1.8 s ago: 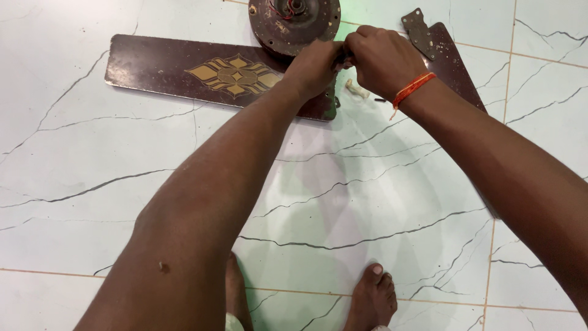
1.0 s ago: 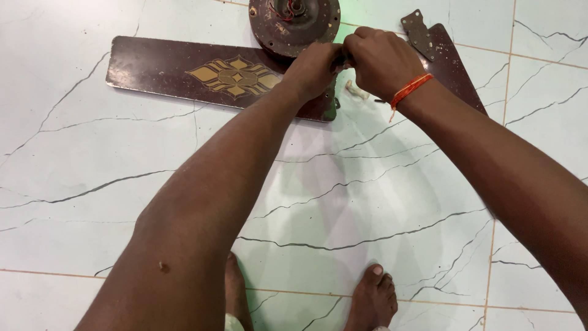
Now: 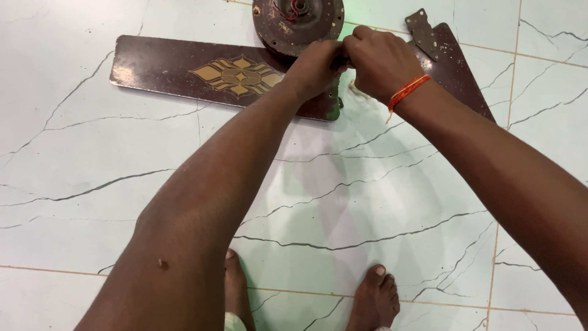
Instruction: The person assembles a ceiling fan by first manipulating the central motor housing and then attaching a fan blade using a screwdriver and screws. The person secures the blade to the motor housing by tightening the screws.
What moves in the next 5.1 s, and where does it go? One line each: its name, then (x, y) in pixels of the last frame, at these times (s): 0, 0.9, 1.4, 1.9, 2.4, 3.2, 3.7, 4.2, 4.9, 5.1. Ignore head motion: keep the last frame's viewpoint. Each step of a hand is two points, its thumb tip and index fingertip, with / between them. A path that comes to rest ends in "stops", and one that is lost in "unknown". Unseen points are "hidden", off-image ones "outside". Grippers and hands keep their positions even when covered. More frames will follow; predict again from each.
small dark fan part: (340, 57) (347, 51) (343, 53) (352, 49) stops

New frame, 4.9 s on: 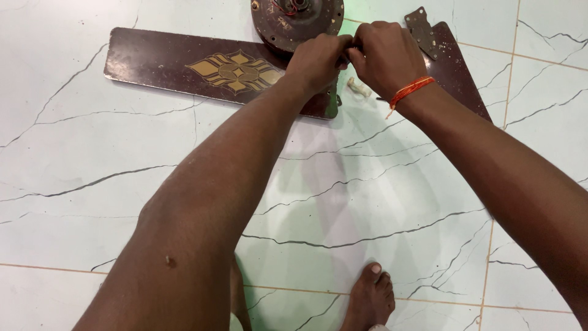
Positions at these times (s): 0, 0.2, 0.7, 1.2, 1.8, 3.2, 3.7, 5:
left hand: (344, 63)/(352, 50) (342, 63)/(352, 52) (342, 61)/(350, 51) (341, 62)/(350, 53) (343, 63)/(350, 55) (344, 67)/(346, 59) (348, 69)/(345, 61) (346, 68)/(351, 62)
right hand: (351, 51)/(361, 48) (351, 52)/(362, 48) (351, 52)/(362, 48) (352, 54)/(362, 49) (352, 52)/(363, 48) (353, 58)/(358, 55) (366, 60)/(357, 58) (351, 57)/(359, 52)

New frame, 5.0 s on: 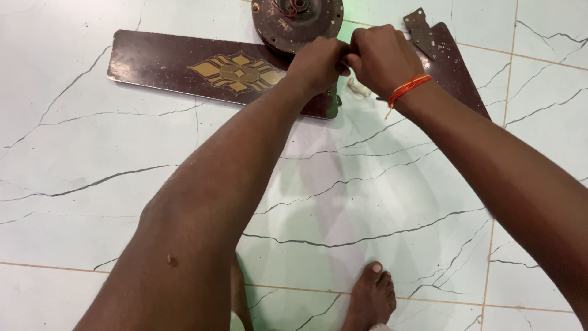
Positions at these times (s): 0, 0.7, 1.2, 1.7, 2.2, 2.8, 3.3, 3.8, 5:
right hand: (349, 57)/(357, 53) (363, 65)/(349, 68) (347, 60)/(359, 58) (352, 60)/(352, 57) (347, 64)/(347, 57) (362, 62)/(351, 60) (351, 60)/(357, 55) (356, 57)/(353, 54) (356, 59)/(346, 58)

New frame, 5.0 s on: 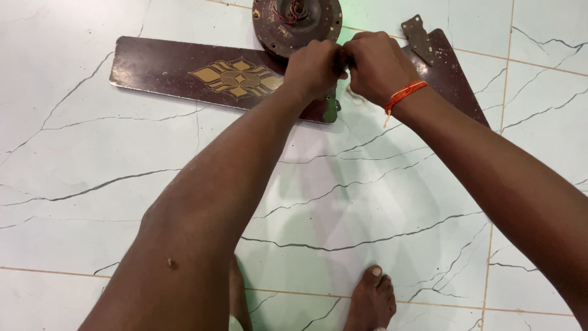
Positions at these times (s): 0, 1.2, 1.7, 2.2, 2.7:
right hand: (353, 64)/(343, 64) (357, 66)/(351, 64) (353, 63)/(351, 59) (354, 63)/(353, 60) (355, 64)/(356, 61)

